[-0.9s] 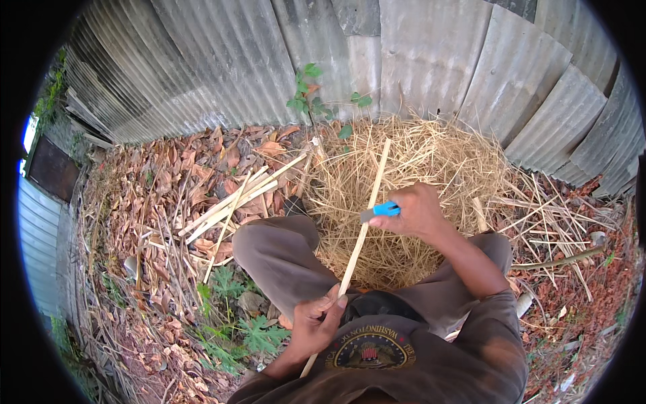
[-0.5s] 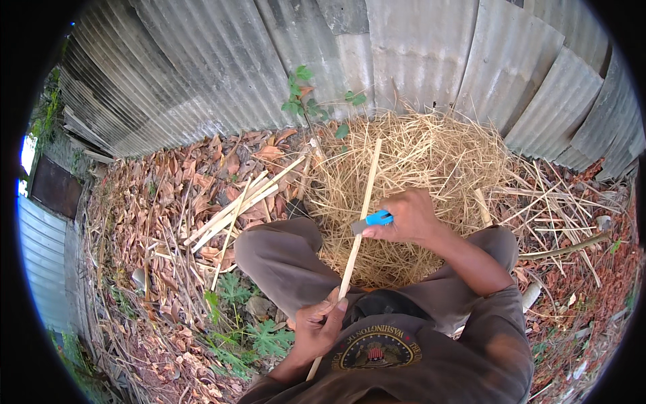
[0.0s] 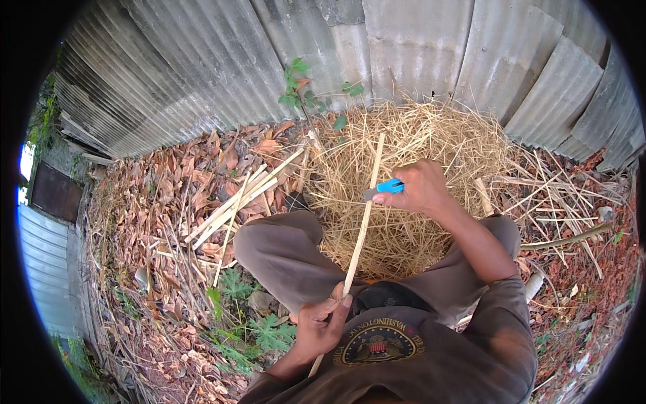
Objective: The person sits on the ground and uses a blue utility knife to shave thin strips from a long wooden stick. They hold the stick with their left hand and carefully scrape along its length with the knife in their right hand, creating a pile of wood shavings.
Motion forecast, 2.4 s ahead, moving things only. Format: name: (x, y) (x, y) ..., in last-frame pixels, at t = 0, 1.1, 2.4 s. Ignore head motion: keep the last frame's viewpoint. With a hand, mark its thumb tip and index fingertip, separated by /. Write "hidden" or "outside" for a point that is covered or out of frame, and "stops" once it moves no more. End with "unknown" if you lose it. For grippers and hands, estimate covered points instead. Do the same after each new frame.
blue utility knife: (386, 188) (393, 170) (392, 159)
right hand: (373, 203)/(406, 192) (374, 191)/(407, 184) (380, 166)/(408, 159)

